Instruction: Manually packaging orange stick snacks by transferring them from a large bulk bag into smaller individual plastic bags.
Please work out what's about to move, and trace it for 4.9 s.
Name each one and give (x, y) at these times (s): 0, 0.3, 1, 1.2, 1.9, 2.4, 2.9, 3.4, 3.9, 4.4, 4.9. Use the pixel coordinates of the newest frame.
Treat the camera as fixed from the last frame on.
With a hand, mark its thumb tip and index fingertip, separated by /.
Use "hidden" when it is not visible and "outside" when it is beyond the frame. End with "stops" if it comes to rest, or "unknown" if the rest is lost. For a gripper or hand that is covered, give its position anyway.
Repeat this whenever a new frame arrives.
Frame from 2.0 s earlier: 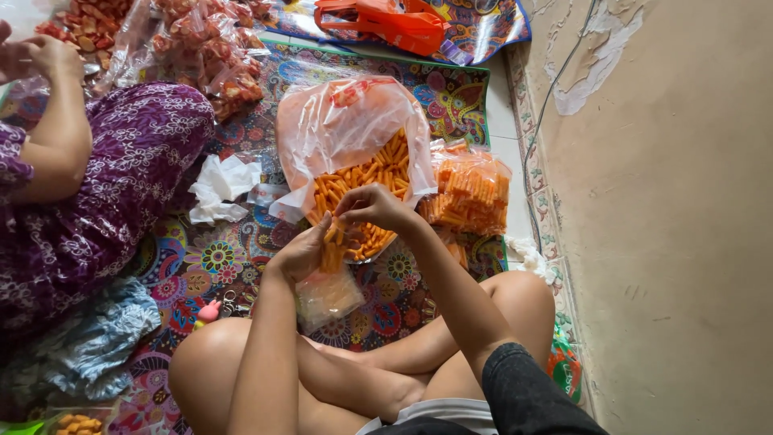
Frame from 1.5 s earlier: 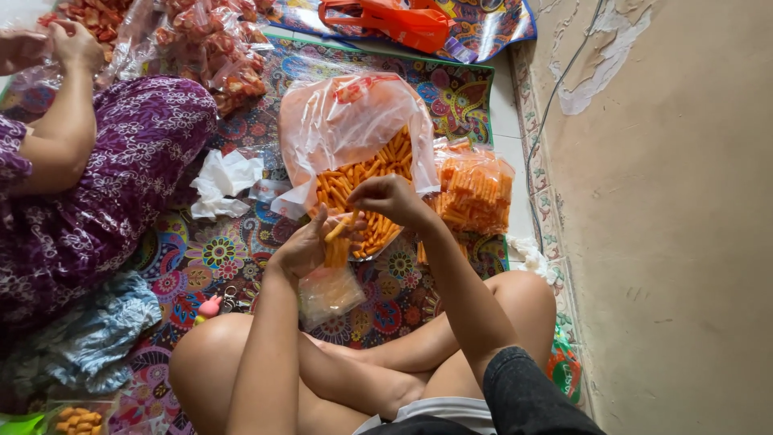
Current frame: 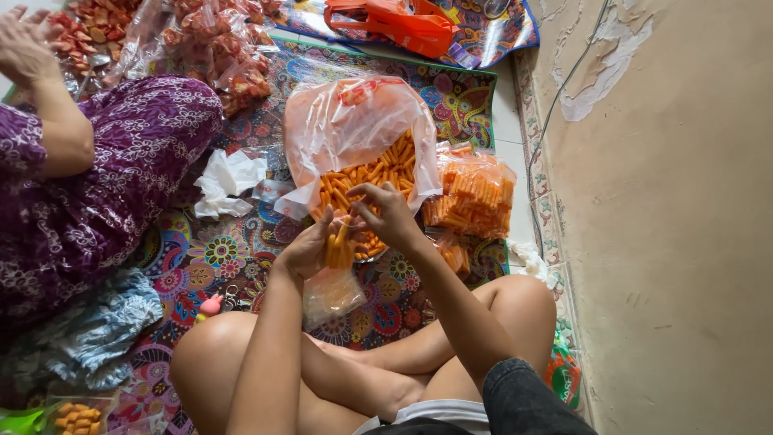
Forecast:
small clear zip bag of orange sticks: (339, 247) (338, 246) (339, 249) (339, 251) (340, 250) (339, 247) (334, 246) (304, 232) (309, 234) (313, 236) (326, 250)
left hand: (328, 198)/(355, 222) (330, 202)/(357, 225) (338, 203)/(355, 230) (340, 203)/(360, 225) (336, 207)/(357, 223) (329, 201)/(356, 219) (325, 197)/(360, 216) (268, 191)/(319, 193) (278, 192)/(325, 197) (290, 194)/(333, 201) (325, 201)/(344, 233)
right hand: (353, 204)/(344, 194) (352, 220)/(356, 220) (347, 219)/(350, 218) (348, 212)/(351, 211) (343, 229)/(344, 222) (333, 231)/(332, 226) (337, 226)/(341, 229) (343, 247)/(346, 242) (346, 221)/(342, 212) (344, 222)/(345, 217) (353, 214)/(353, 203)

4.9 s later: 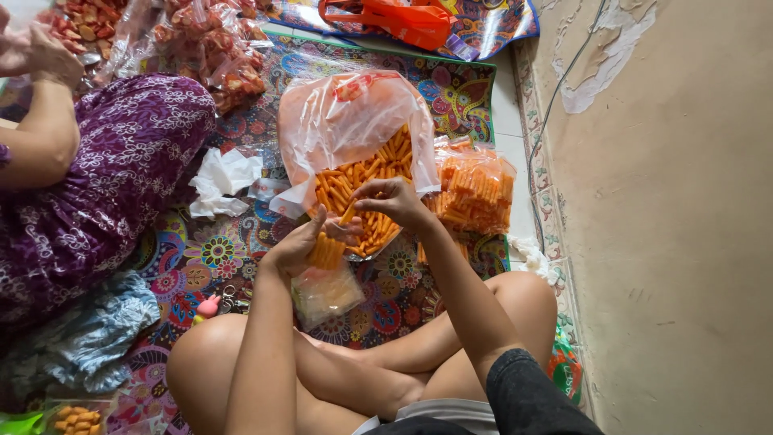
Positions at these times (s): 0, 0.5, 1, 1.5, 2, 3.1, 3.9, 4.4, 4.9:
small clear zip bag of orange sticks: (326, 247) (327, 246) (326, 244) (330, 246) (317, 236) (317, 239) (322, 241) (326, 239) (333, 231)
orange snack stick: (349, 214) (338, 232) hidden hidden hidden hidden hidden hidden hidden
left hand: (324, 197)/(344, 229) (328, 194)/(334, 232) (324, 192)/(338, 229) (329, 199)/(341, 229) (297, 189)/(338, 199) (305, 195)/(335, 207) (315, 195)/(338, 211) (317, 191)/(337, 217) (318, 193)/(349, 207)
right hand: (353, 209)/(353, 199) (340, 226)/(341, 220) (346, 214)/(347, 227) (340, 220)/(346, 237) (366, 203)/(366, 201) (360, 219)/(362, 217) (338, 204)/(338, 194) (330, 210)/(327, 220) (330, 216)/(335, 217)

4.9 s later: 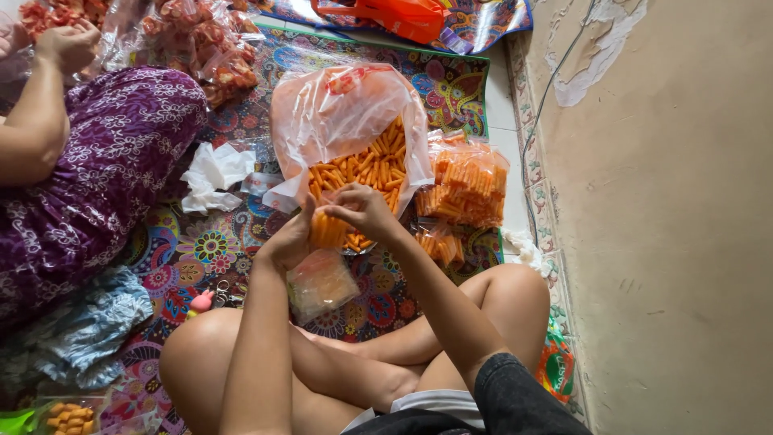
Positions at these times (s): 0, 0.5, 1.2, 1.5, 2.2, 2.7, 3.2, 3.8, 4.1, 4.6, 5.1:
small clear zip bag of orange sticks: (327, 227) (333, 219) (355, 240) (439, 242) (443, 250) (449, 247) (447, 250) (450, 251) (456, 247) stops
small clear zip bag: hidden hidden hidden hidden hidden hidden (315, 290) (316, 289) (322, 293) (326, 290) (338, 293)
left hand: (312, 189)/(343, 204) (337, 211)/(344, 202) (364, 225)/(361, 226) (348, 223)/(347, 221) (320, 258)/(313, 257) (300, 272)/(284, 278) (320, 281)/(315, 274) (314, 277)/(313, 281) (322, 282)/(317, 279) (321, 282)/(318, 280) (338, 273)/(330, 260)
right hand: (324, 213)/(329, 214) (351, 206)/(351, 203) (373, 233)/(372, 233) (460, 219)/(455, 222) (440, 245)/(453, 240) (460, 249)/(471, 251) (461, 242)/(470, 247) (465, 242)/(469, 249) (424, 245)/(424, 250) (331, 287)/(334, 283) (345, 284)/(331, 284)

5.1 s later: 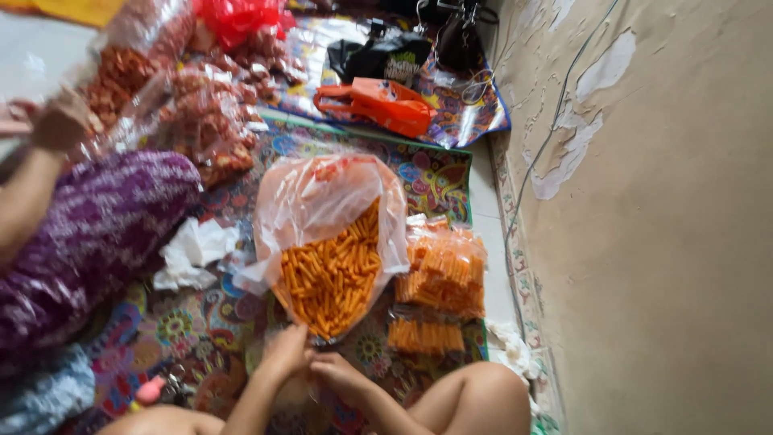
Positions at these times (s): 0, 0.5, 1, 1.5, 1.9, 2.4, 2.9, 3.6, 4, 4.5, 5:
small clear zip bag: (304, 377) (315, 349) (326, 317) (333, 329) (335, 333) (336, 335) (334, 341) (335, 332) (317, 304) stops
left hand: (309, 354)/(304, 340) (311, 332)/(314, 331) (327, 318)/(326, 320) (334, 325)/(330, 329) (335, 328)/(333, 331) (327, 329)/(323, 336) (331, 342)/(332, 344) (342, 344)/(344, 307) (326, 314)/(320, 283) (327, 313)/(311, 274) (327, 313)/(309, 270)
right hand: (312, 368)/(299, 367) (338, 336)/(334, 337) (325, 332)/(333, 325) (340, 333)/(337, 328) (339, 335)/(338, 336) (344, 327)/(349, 328) (342, 338)/(337, 335) (340, 327)/(335, 328) (375, 303)/(370, 299) (351, 296)/(365, 291) (352, 295)/(362, 291)

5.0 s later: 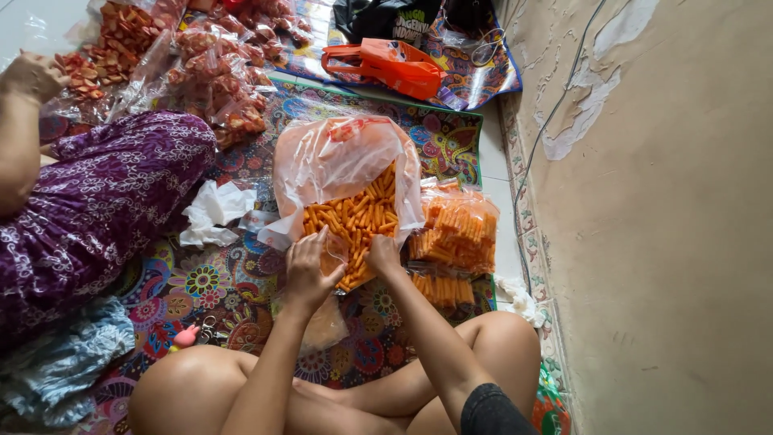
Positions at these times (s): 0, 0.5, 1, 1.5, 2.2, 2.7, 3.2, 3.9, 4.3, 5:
small clear zip bag: (333, 253) (335, 253) (335, 254) (335, 260) (350, 260) (349, 258) (348, 259) (360, 266) (409, 228) (406, 236)
orange snack stick: hidden hidden (339, 251) (342, 256) (347, 265) (346, 262) (347, 265) (364, 278) (379, 269) (400, 255)
left hand: (346, 266)/(327, 225) (344, 269)/(329, 229) (347, 267)/(333, 228) (348, 269)/(338, 229) (338, 252)/(350, 253) (335, 248)/(341, 250) (341, 250)/(325, 272) (343, 264)/(342, 258) (354, 241)/(355, 221) (360, 250)/(362, 240)
right hand: (365, 253)/(374, 248) (373, 230)/(376, 224) (341, 254)/(344, 249) (336, 258)/(339, 263) (365, 240)/(364, 245) (367, 247)/(366, 243) (365, 248)/(362, 244) (386, 258)/(382, 258) (421, 220)/(423, 225) (412, 232)/(413, 233)

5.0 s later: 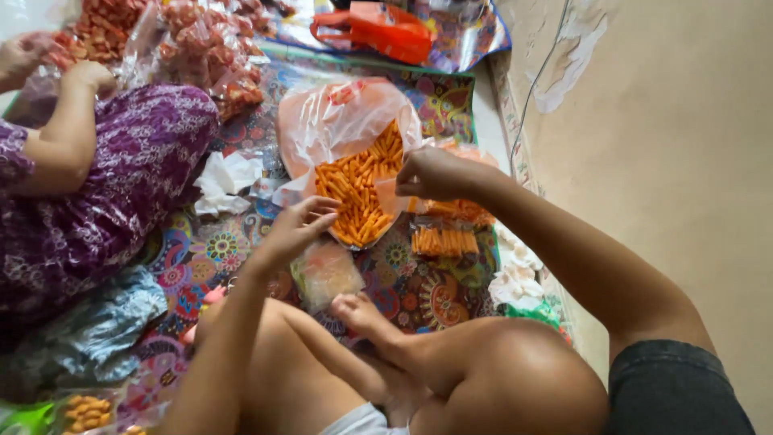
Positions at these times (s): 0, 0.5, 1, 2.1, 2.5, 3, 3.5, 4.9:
small clear zip bag: (389, 199) (357, 192) (314, 253) (331, 254) (335, 255) (334, 250) (342, 247) (338, 253)
orange snack stick: (383, 221) (361, 202) (319, 268) (335, 260) (339, 262) (340, 256) (344, 254) (336, 262)
orange snack stick: hidden hidden hidden hidden hidden hidden (357, 214) (343, 261)
left hand: (336, 218)/(339, 205) (304, 249)/(307, 243) (293, 210)/(348, 237) (302, 221)/(347, 226) (304, 223)/(350, 230) (303, 217)/(351, 226) (325, 225)/(357, 228) (308, 214)/(359, 228)
right hand: (396, 195)/(398, 195) (377, 188)/(375, 187) (331, 241)/(326, 241) (362, 247)/(357, 232) (360, 238)/(362, 230) (367, 234)/(366, 228) (363, 215)/(362, 206) (366, 232)/(363, 223)

